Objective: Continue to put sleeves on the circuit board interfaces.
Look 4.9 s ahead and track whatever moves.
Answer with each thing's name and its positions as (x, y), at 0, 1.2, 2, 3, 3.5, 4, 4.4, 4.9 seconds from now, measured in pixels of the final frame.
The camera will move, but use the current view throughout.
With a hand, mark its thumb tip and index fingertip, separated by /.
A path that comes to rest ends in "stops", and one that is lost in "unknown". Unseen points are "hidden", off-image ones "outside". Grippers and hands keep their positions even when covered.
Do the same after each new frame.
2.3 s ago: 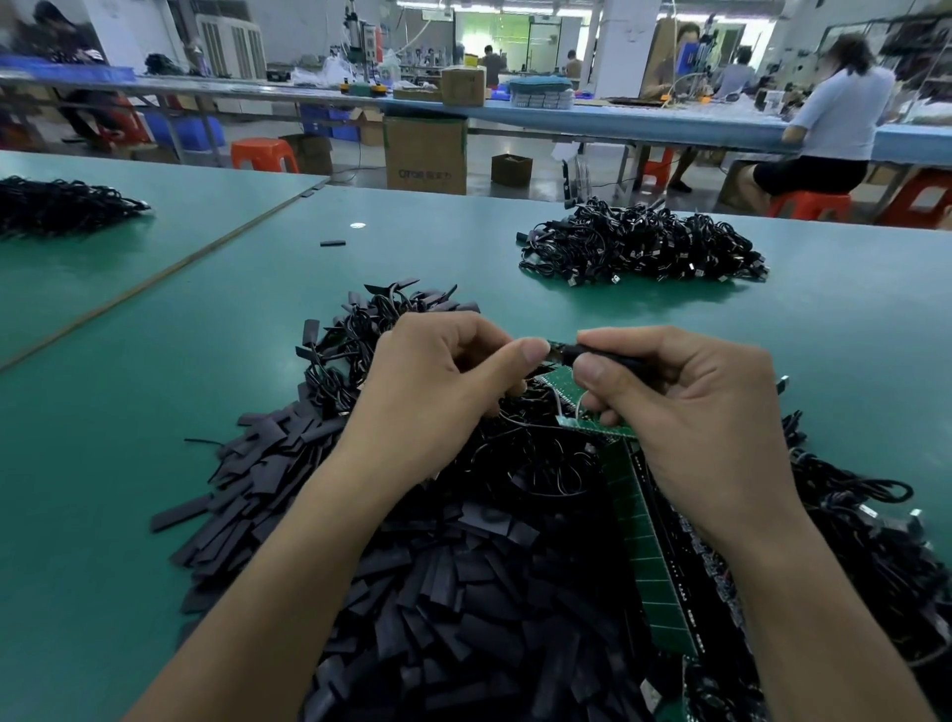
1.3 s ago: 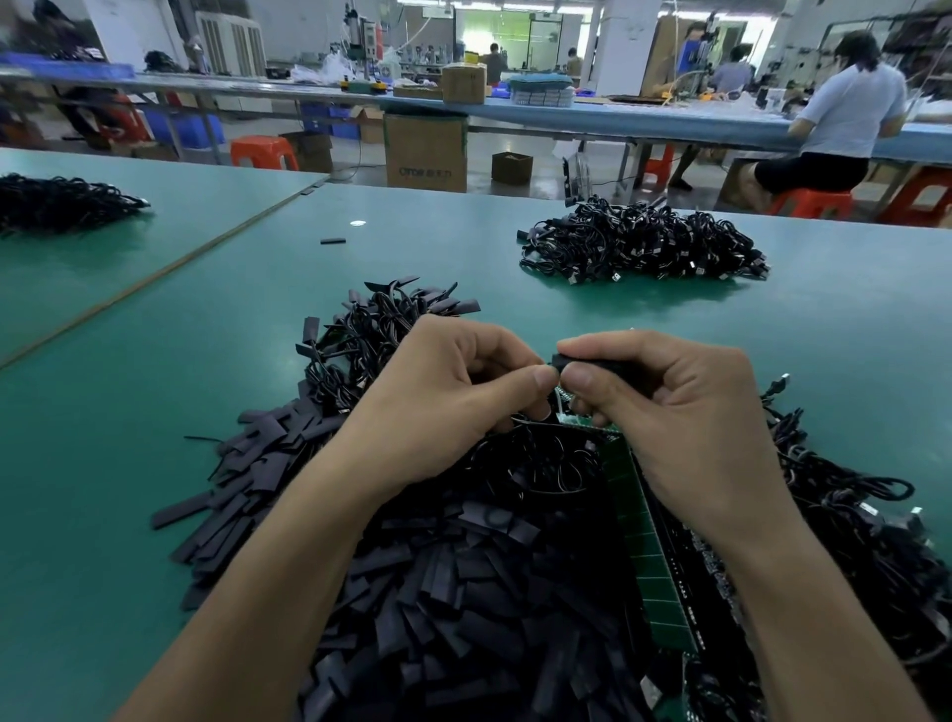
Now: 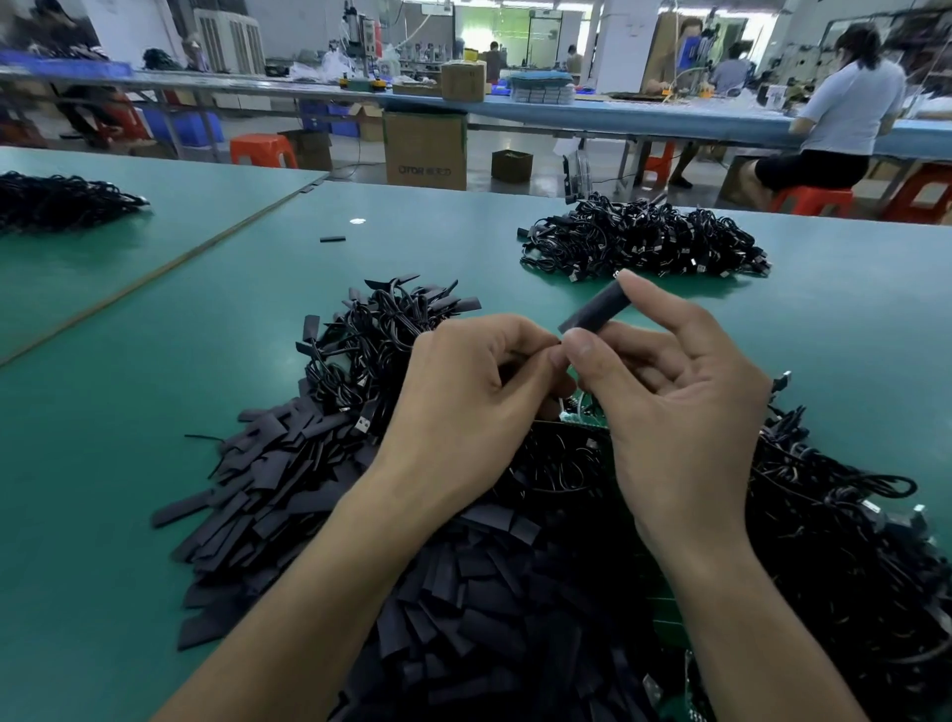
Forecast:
black cable with small circuit board: (561, 339) (566, 378) (502, 326) hidden hidden hidden hidden hidden
flat black sleeve: (595, 310) (659, 324) (516, 231) hidden hidden hidden hidden hidden
black cable with small circuit board: hidden hidden hidden (585, 376) (588, 374) (590, 364) (588, 363) (508, 264)
small green circuit board panel: (585, 418) (585, 418) (585, 418) (631, 385) (633, 386) (633, 380) (637, 380) (637, 388)
left hand: (563, 345)/(571, 367) (538, 442)/(539, 415) (501, 357)/(481, 374) (581, 392)/(570, 379) (596, 372)/(584, 383) (604, 364)/(600, 385) (592, 361)/(601, 381) (496, 260)/(516, 277)
right hand: (568, 331)/(624, 265) (641, 311)/(693, 299) (605, 327)/(650, 277) (586, 382)/(600, 371) (584, 385)/(597, 377) (588, 381)/(593, 385) (585, 380)/(590, 384) (590, 386)/(605, 387)

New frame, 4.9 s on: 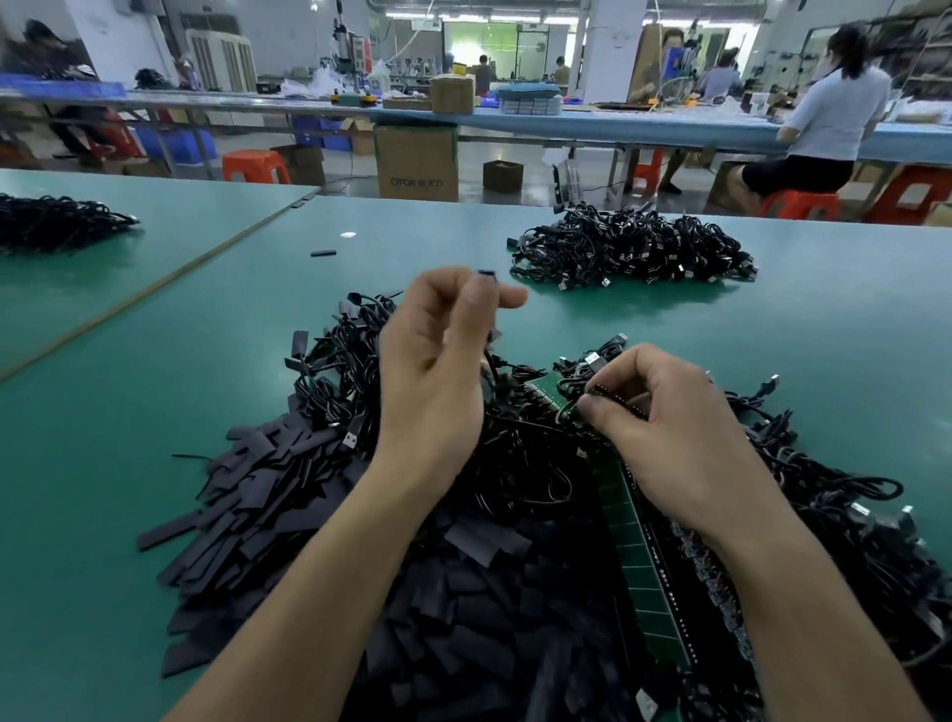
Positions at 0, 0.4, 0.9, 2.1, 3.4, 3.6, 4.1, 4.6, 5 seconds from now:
black cable with small circuit board: (486, 278) (403, 257) (426, 281) (431, 277) (513, 319) (501, 313) (528, 336) (537, 342) (536, 346)
flat black sleeve: hidden hidden hidden hidden (555, 364) (574, 347) (596, 348) (595, 345) (589, 352)
small green circuit board panel: (616, 399) (591, 412) (563, 446) stops
left hand: (475, 275)/(495, 291) (390, 245)/(418, 263) (429, 300)/(433, 300) (408, 287)/(425, 261) (526, 345)/(528, 331) (513, 337)/(488, 324) (518, 354)/(517, 331) (532, 360)/(530, 344) (532, 362)/(528, 350)
right hand: (575, 396)/(589, 397) (558, 411)/(564, 370) (496, 557)/(491, 526) (389, 530)/(384, 531) (515, 380)/(530, 340) (543, 355)/(565, 316) (576, 346)/(586, 313) (571, 346)/(592, 317) (559, 361)/(581, 317)

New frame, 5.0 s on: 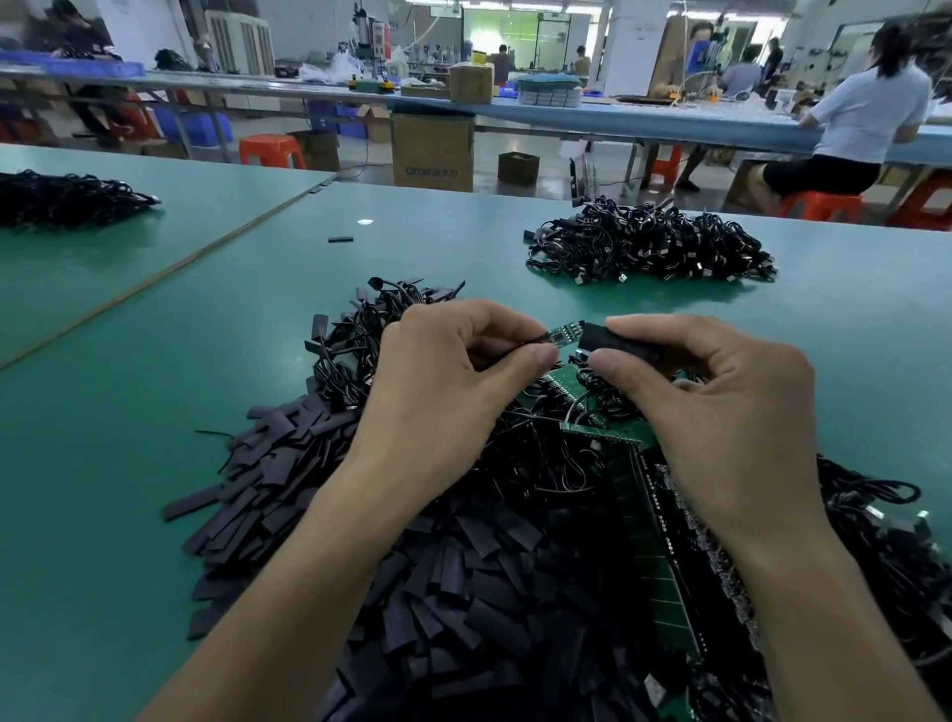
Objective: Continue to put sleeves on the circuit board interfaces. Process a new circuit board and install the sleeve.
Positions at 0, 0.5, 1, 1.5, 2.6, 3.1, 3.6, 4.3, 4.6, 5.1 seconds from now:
black cable with small circuit board: (562, 335) (564, 337) (566, 360) (571, 357) (569, 375) (563, 348) (557, 339) (549, 392) (494, 326) hidden
flat black sleeve: (617, 342) (618, 342) (614, 365) (614, 359) (612, 377) (600, 313) (592, 303) (664, 319) (560, 253) hidden
small green circuit board panel: (598, 432) (598, 432) (598, 432) (598, 432) (598, 432) (598, 432) (598, 432) (598, 432) (598, 432) (619, 399)
left hand: (558, 351)/(555, 338) (558, 356)/(556, 341) (568, 380)/(571, 357) (567, 362)/(550, 366) (564, 386)/(562, 412) (573, 352)/(576, 382) (565, 341)/(570, 369) (569, 444)/(555, 400) (510, 361)/(481, 315) (503, 299)/(474, 283)
right hand: (586, 350)/(612, 307) (593, 346)/(619, 298) (576, 379)/(579, 343) (590, 372)/(597, 340) (573, 381)/(578, 356) (575, 323)/(625, 259) (567, 320)/(619, 240) (640, 309)/(693, 291) (612, 322)/(639, 278) (583, 411)/(590, 400)

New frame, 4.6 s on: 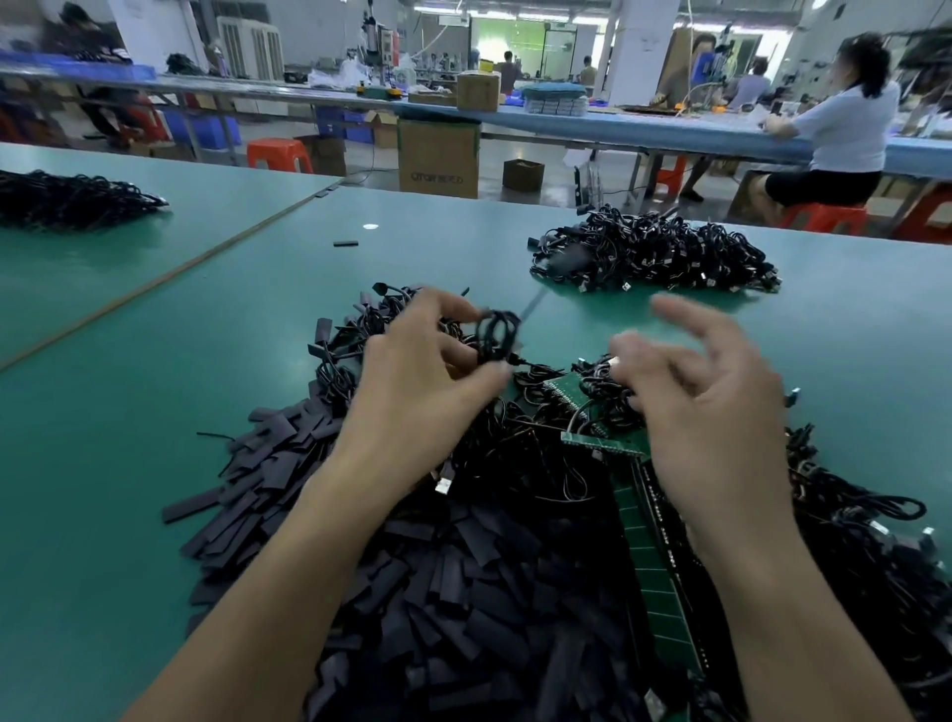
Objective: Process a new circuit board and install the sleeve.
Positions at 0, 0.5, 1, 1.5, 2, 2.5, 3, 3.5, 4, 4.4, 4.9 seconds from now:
black cable with small circuit board: hidden hidden (596, 391) (603, 394) (471, 208) (418, 217) (464, 298) (487, 305) (548, 349) (564, 344) (564, 343)
small green circuit board panel: (599, 442) (622, 410) (639, 403) (646, 402) (623, 412) (608, 434) (593, 457) stops
left hand: (513, 369)/(485, 323) (508, 306)/(479, 290) (601, 399)/(592, 398) (603, 395)/(595, 400) (455, 206)/(474, 233) (397, 232)/(395, 211) (455, 297)/(458, 295) (489, 310)/(467, 328) (521, 348)/(533, 348) (540, 343)/(549, 351) (536, 336)/(557, 336)
right hand: (617, 333)/(644, 289) (586, 420)/(593, 410) (590, 416)/(606, 402) (606, 423)/(599, 404) (601, 418)/(586, 382) (485, 478)/(466, 450) (437, 571)/(431, 519) (436, 556)/(467, 532) (625, 355)/(623, 313) (616, 356)/(622, 317) (618, 355)/(623, 323)

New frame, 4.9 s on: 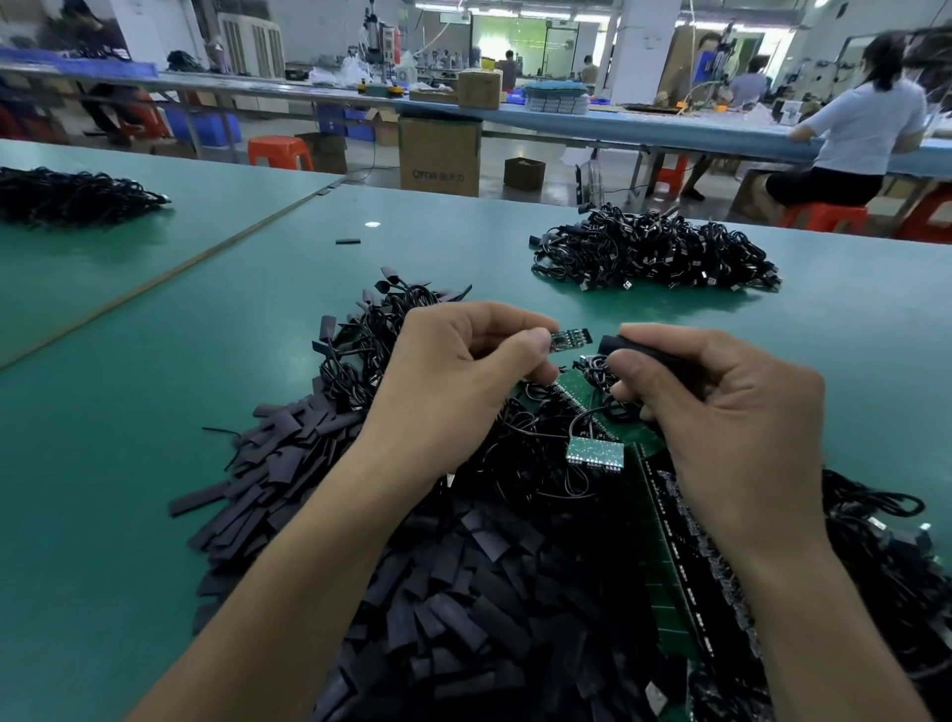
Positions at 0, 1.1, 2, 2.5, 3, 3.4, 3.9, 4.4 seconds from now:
black cable with small circuit board: (567, 339) (580, 366) (578, 360) (578, 366) (576, 364) (572, 370) (547, 380) (510, 336)
flat black sleeve: (644, 354) (630, 379) (624, 369) (622, 352) (608, 332) (605, 342) (638, 343) (636, 280)
left hand: (539, 332)/(560, 332) (569, 373)/(578, 363) (571, 362)/(560, 389) (572, 374)/(575, 398) (569, 367)/(581, 393) (569, 369)/(579, 401) (578, 447)/(562, 402) (522, 358)/(517, 373)
right hand: (620, 351)/(626, 320) (598, 395)/(596, 351) (607, 363)/(606, 340) (599, 354)/(641, 295) (605, 333)/(635, 281) (603, 340)/(626, 296) (633, 334)/(667, 319) (674, 323)/(718, 293)

